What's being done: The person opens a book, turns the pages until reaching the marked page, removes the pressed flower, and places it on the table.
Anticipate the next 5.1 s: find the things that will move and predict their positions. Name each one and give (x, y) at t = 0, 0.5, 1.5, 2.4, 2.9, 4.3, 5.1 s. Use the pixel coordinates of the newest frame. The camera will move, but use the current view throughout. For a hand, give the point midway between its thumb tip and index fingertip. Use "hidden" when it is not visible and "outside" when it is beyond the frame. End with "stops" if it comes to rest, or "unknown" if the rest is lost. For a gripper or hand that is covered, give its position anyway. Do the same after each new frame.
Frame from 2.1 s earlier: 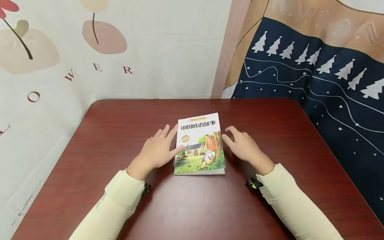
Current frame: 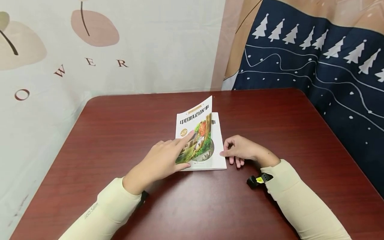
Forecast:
illustrated paperback book: (200, 140) (199, 141) (192, 141) (185, 140) stops
left hand: (187, 149) (182, 146) (159, 143) (131, 144) (130, 147) (176, 149) (193, 158)

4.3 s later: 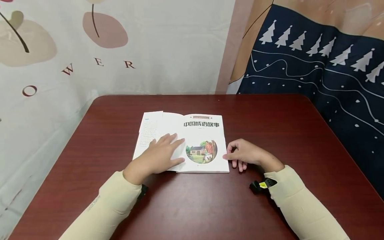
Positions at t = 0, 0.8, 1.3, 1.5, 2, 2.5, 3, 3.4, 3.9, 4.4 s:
left hand: (179, 150) (196, 159) unknown

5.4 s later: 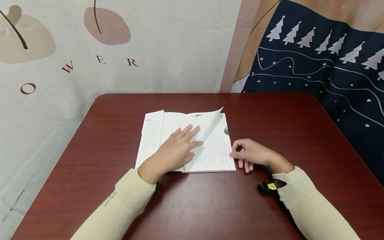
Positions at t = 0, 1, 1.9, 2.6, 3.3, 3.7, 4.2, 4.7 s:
left hand: (193, 149) (190, 144) (185, 147) (190, 153) (195, 162) stops

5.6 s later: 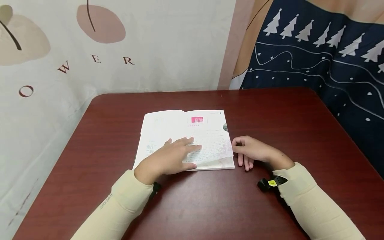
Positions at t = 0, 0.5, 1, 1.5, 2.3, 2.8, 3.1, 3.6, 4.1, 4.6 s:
left hand: (193, 158) (193, 152) (194, 142) (193, 139) (186, 151) (190, 152) (190, 150) (189, 147) (186, 144) (183, 141)

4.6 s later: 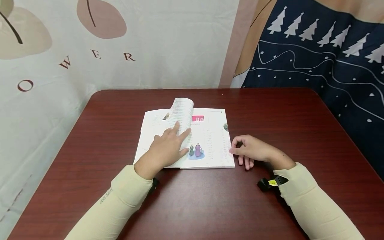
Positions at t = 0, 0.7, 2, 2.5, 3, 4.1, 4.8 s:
left hand: (184, 140) (180, 137) (181, 141) (194, 150) (197, 157) stops

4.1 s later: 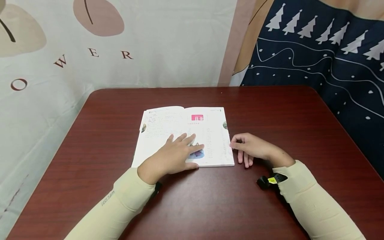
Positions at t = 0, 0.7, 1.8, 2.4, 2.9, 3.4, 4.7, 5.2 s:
left hand: (196, 157) (195, 157) (194, 150) (196, 138) (195, 143) (191, 148) (188, 143) (185, 142)

